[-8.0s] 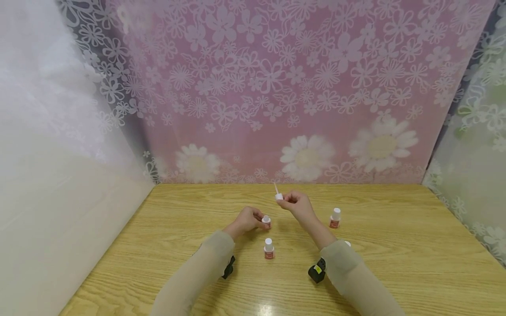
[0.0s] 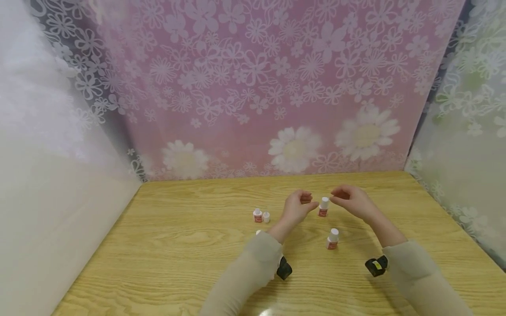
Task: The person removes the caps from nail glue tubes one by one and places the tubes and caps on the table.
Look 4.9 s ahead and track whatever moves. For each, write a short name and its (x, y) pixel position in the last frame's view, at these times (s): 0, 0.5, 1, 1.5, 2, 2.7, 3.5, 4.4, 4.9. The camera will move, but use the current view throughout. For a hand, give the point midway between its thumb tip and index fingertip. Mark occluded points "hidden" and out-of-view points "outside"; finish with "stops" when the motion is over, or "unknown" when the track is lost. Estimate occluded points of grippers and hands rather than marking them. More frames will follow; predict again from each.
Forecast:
left hand: (320, 198) (324, 202) (324, 204) (329, 207) stops
right hand: (335, 195) (334, 196) (333, 199) (328, 201) stops

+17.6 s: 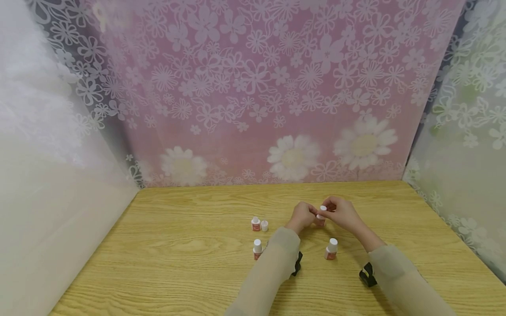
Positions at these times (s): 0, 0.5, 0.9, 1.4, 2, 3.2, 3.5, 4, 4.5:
white glue cap with brush: (323, 210) (323, 209) (324, 208) (324, 206) (326, 203) stops
right hand: (325, 210) (326, 208) (326, 206) (326, 204) (328, 201) (330, 199) stops

